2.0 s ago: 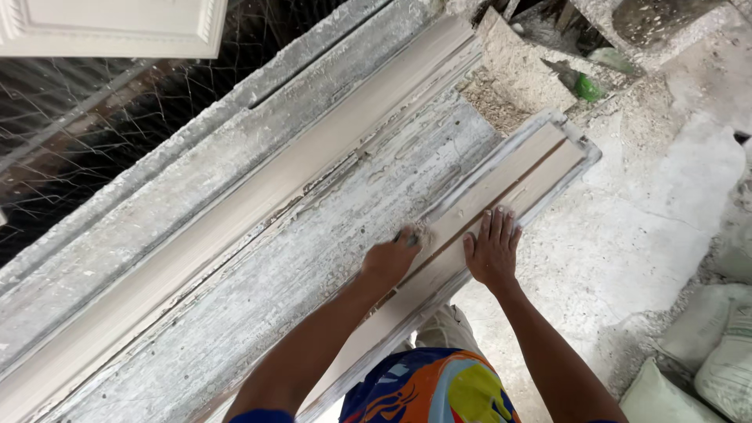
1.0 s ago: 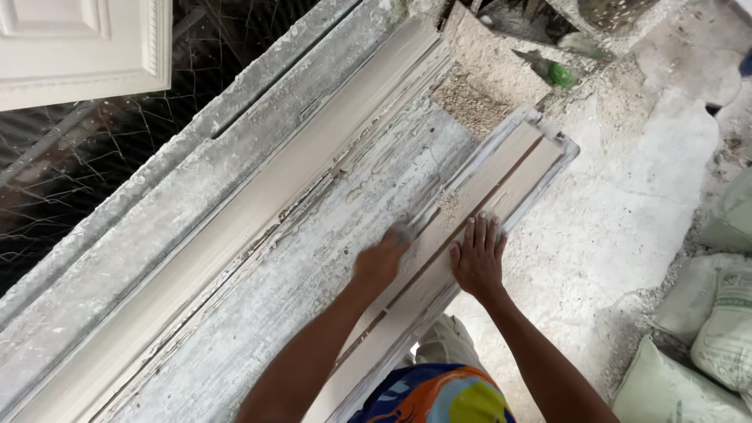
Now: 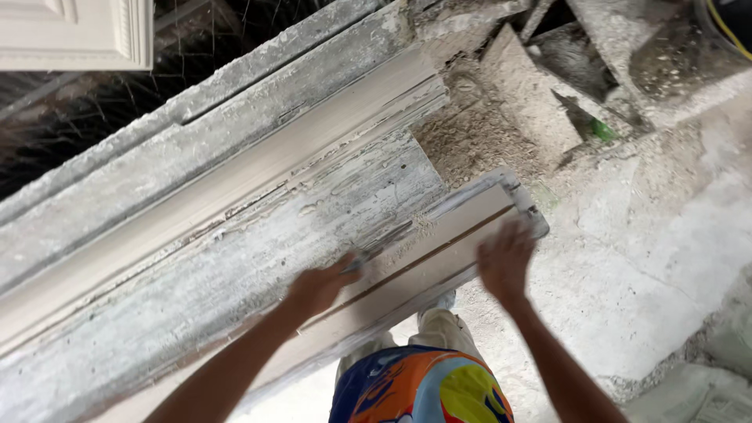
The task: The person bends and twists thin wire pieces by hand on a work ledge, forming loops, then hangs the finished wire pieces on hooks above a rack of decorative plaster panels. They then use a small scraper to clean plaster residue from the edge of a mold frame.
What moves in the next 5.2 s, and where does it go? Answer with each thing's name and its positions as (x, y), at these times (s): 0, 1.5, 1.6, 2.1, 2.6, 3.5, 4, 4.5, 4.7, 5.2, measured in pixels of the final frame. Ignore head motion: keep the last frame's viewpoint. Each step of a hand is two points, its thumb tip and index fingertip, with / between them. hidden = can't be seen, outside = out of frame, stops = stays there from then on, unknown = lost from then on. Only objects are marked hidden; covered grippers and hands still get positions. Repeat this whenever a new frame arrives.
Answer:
small metal scraper: (351, 266) (393, 236) (435, 231) (445, 193) (413, 238) (468, 182) (467, 195) (474, 192) (433, 219) (481, 186)
long plaster-filled mold frame: (353, 300) (356, 293) (372, 284) (406, 265) (404, 270) (328, 320) (319, 319) (331, 302) (365, 287) (344, 299)
left hand: (339, 279)/(368, 268) (392, 250)/(401, 239) (427, 239)/(439, 231) (438, 199)/(453, 192) (396, 259)/(420, 247) (455, 205)/(471, 198) (459, 217)/(461, 209) (456, 216)/(470, 210) (430, 235)/(446, 228) (473, 208)/(482, 199)
right hand: (481, 239)/(510, 216) (511, 203)/(538, 189) (511, 203)/(538, 190) (510, 206)/(537, 191) (508, 212)/(533, 197) (515, 199)/(509, 213) (526, 193)/(507, 215) stops

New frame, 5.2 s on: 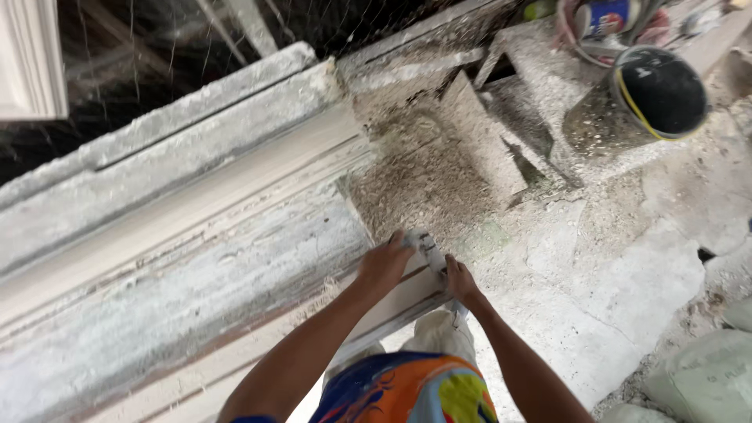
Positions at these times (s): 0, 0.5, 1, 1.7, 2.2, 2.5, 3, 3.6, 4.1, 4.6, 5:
small metal scraper: (405, 241) (418, 247) (432, 275) (418, 253) (410, 241) (440, 282) (428, 256) (426, 240) (406, 365) outside outside
long plaster-filled mold frame: (259, 352) (249, 363) (240, 370) (233, 382) (239, 376) (236, 376) (230, 381) (215, 386) (204, 384) outside outside
left hand: (397, 262)/(407, 253) (424, 281)/(428, 255) (453, 304)/(447, 279) (435, 279)/(433, 263) (424, 267)/(425, 248) (452, 303)/(447, 275) (443, 273)/(436, 257) (450, 268)/(440, 243) (421, 370)/(392, 354) outside/(301, 417) outside
right hand: (445, 247)/(433, 263) (441, 246)/(427, 269) (436, 237)/(418, 264) (435, 242)/(422, 268) (437, 243)/(422, 272) (444, 242)/(428, 275) (446, 243)/(430, 274) (438, 241)/(421, 269) (421, 244)/(417, 262) (330, 240)/(339, 251) outside

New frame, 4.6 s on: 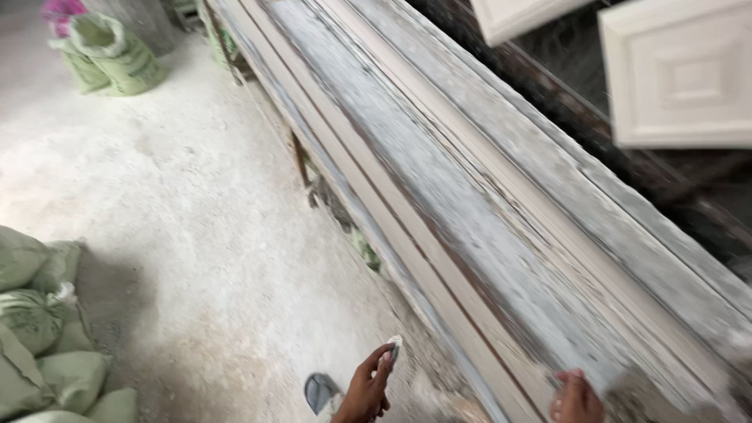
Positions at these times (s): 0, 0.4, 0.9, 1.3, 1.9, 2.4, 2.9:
small metal scraper: (389, 352) (270, 268) (238, 165) (220, 111) (239, 25) outside outside
long plaster-filled mold frame: (376, 206) (298, 88) stops
left hand: (393, 357)/(391, 344) (269, 254)/(276, 253) (227, 158)/(235, 164) (207, 107)/(212, 115) (230, 31)/(234, 16) outside (225, 1)/outside
right hand: (574, 362)/(555, 370) (329, 250)/(324, 252) (248, 173)/(250, 172) (222, 115)/(224, 111) (238, 28)/(247, 29) outside outside

